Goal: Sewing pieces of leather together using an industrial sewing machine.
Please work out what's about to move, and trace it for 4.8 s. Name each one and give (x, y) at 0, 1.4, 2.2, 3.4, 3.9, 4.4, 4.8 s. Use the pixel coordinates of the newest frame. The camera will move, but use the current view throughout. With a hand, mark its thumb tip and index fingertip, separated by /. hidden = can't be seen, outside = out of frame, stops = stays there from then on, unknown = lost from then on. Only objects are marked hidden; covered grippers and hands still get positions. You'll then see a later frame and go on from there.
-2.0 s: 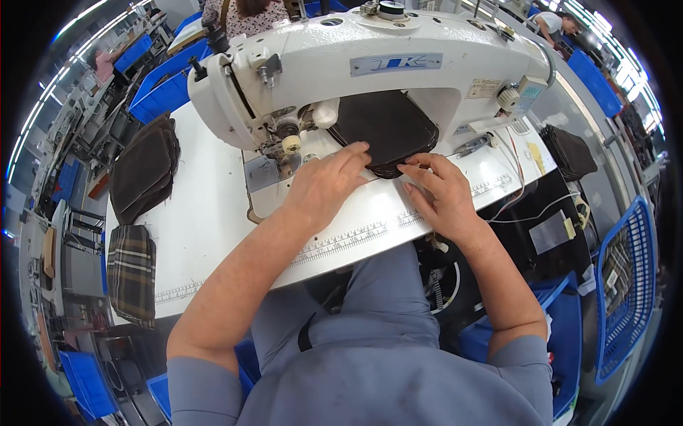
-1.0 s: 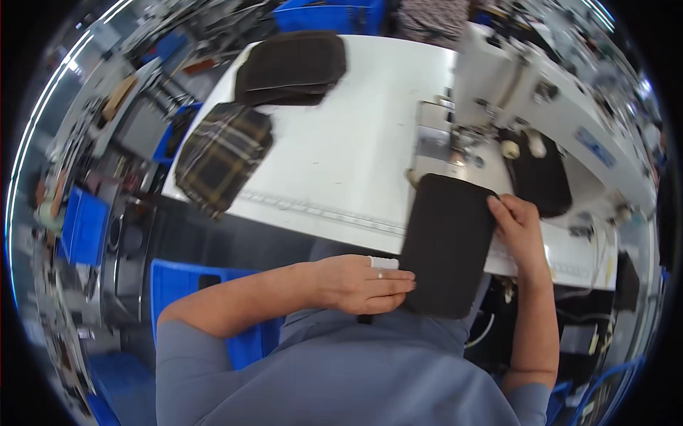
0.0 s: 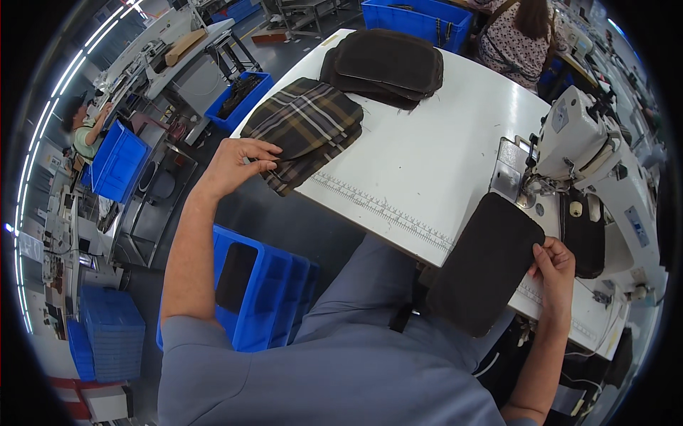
dark brown leather panel: (487, 263) (468, 261) (500, 271) (501, 269) (482, 253) (460, 225) (465, 221)
plaid fabric panel: (301, 124) (485, 195) hidden hidden hidden hidden hidden
left hand: (272, 166)/(275, 159) (489, 201)/(483, 190) (512, 231)/(514, 225) (506, 232)/(498, 224) (510, 208)/(503, 203) (500, 188)/(498, 183) (504, 181)/(503, 174)
right hand: (535, 244)/(532, 245) (481, 227)/(486, 228) (516, 249)/(528, 254) (519, 243)/(526, 252) (502, 247)/(515, 241) (510, 222)/(508, 210) (514, 223)/(509, 209)

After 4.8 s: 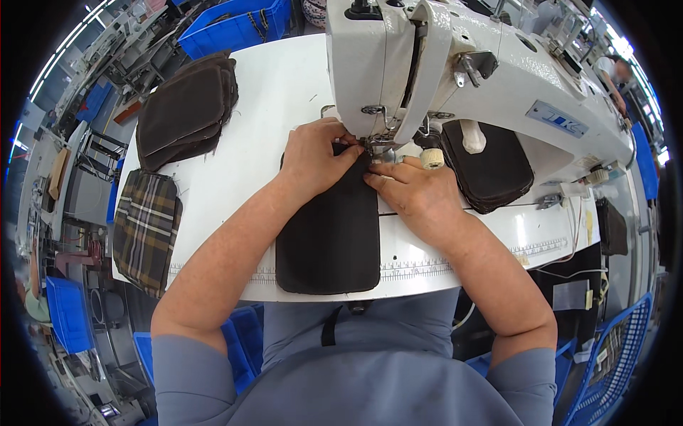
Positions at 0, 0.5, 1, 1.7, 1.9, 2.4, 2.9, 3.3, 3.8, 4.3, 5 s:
dark brown leather panel: (329, 222) (330, 217) (330, 207) (332, 205) (332, 203) (332, 204) (331, 204) stops
left hand: (355, 150)/(351, 142) (352, 146)/(350, 136) (293, 150)/(295, 138) (350, 267)/(361, 257) (350, 266)/(358, 264) (351, 274)/(357, 268) (358, 271)/(360, 268) (340, 266)/(360, 242) (338, 273)/(353, 261) (277, 270)/(272, 266) (266, 270)/(267, 272)
right hand: (387, 191)/(372, 180) (390, 187)/(375, 174) (389, 210)/(386, 190) (382, 289)/(379, 276) (381, 290)/(377, 273) (380, 292)/(376, 278) (384, 275)/(385, 261) (381, 267)/(384, 261) (388, 278)/(385, 269) (390, 267)/(391, 265) (382, 270)/(380, 267)

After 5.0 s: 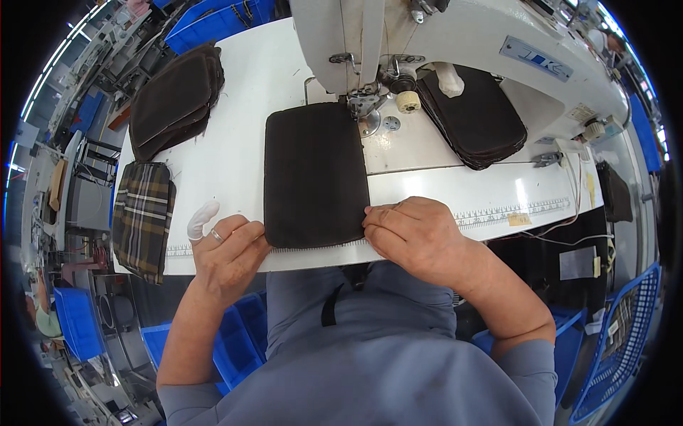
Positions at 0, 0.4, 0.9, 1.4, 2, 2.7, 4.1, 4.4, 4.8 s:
dark brown leather panel: (316, 175) (317, 177) (317, 164) (311, 124) (298, 93) (288, 152) (294, 157) stops
left hand: (260, 244)/(261, 245) (309, 265)/(299, 252) (348, 246)/(360, 225) (345, 185)/(353, 173) (339, 141)/(346, 130) (349, 195)/(353, 145) (340, 202)/(353, 193) (341, 193)/(345, 184) (315, 200)/(353, 187)
right hand: (376, 235)/(373, 230) (380, 251)/(377, 240) (388, 239)/(380, 227) (375, 178)/(374, 172) (376, 151)/(367, 133) (377, 156)/(373, 145) (385, 215)/(378, 197) (371, 187)/(366, 177) (377, 195)/(378, 192)

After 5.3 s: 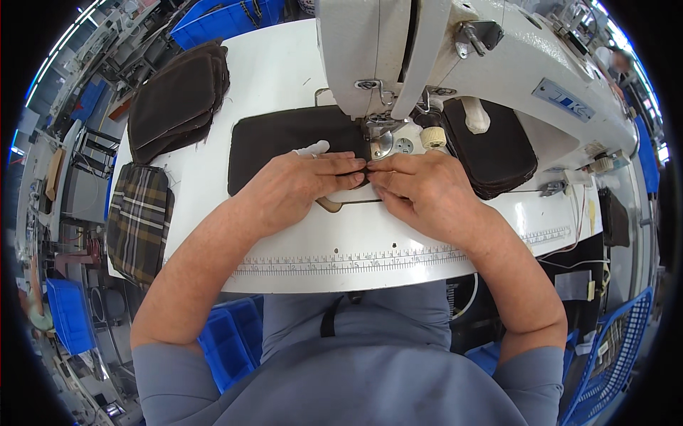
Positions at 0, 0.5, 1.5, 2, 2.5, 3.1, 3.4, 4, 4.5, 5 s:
dark brown leather panel: (298, 149) (291, 137) (317, 201) (317, 201) (317, 200) (323, 185) stops
left hand: (318, 186)/(358, 177) (320, 157)/(355, 141) (354, 165)/(351, 146) (347, 159)/(349, 143) (350, 181)/(362, 153) (349, 246)/(371, 200) (353, 246)/(364, 225) (352, 260)/(354, 249) (352, 258)/(354, 251) (344, 248)/(350, 242)
right hand: (384, 191)/(378, 183) (384, 176)/(374, 148) (379, 198)/(375, 175) (362, 215)/(370, 179) (370, 218)/(376, 190) (378, 269)/(380, 246) (379, 278)/(375, 252) (380, 285)/(373, 261) (381, 263)/(383, 250) (383, 251)/(378, 239)

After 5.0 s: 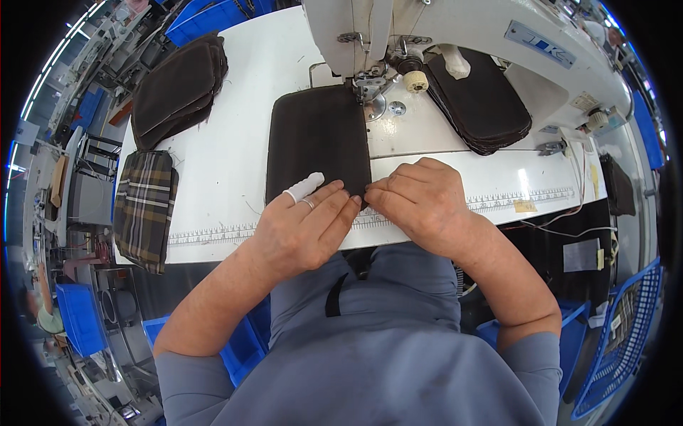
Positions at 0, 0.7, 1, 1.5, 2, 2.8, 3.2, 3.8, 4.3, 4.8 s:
dark brown leather panel: (318, 150) (321, 154) (320, 143) (316, 107) (308, 84) (289, 125) (296, 142) (294, 141) (297, 130) (298, 125)
left hand: (344, 209)/(350, 202) (357, 228)/(364, 191) (349, 211)/(365, 183) (347, 170)/(359, 155) (345, 129)/(351, 119) (338, 133)/(349, 103) (333, 144)/(349, 122) (338, 151)/(357, 123) (340, 142)/(360, 122) (341, 153)/(358, 136)
right hand: (384, 210)/(377, 197) (390, 217)/(383, 209) (385, 207)/(382, 195) (385, 157)/(378, 151) (380, 139)/(366, 120) (383, 142)/(371, 123) (386, 153)/(380, 140) (375, 171)/(372, 151) (380, 172)/(379, 156) (380, 167)/(380, 155)

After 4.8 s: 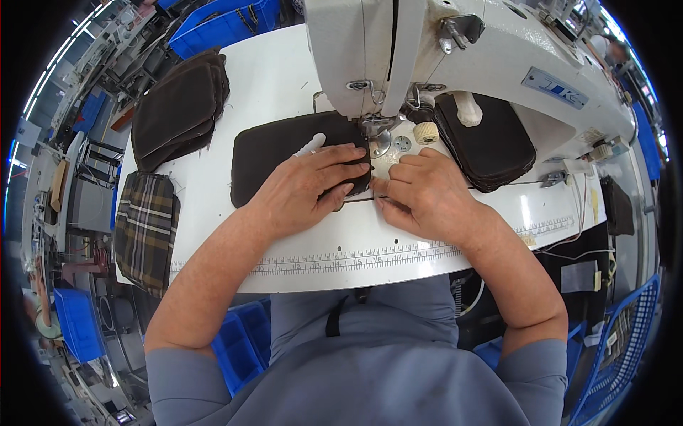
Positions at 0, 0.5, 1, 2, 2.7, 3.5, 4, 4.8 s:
dark brown leather panel: (301, 158) (301, 148) (299, 147) (300, 176) (320, 178) (256, 251) (174, 104) (174, 104)
left hand: (344, 188)/(361, 170) (335, 176)/(363, 163) (340, 184)/(363, 170) (354, 162)/(355, 144) (358, 150)/(350, 132) (264, 280)/(296, 258) (234, 157)/(230, 127) (468, 166)/(466, 155)
right hand: (383, 203)/(382, 191) (383, 194)/(381, 180) (388, 189)/(383, 176) (382, 184)/(380, 147) (384, 179)/(378, 147) (396, 174)/(387, 145) (394, 176)/(386, 146) (474, 228)/(476, 208)

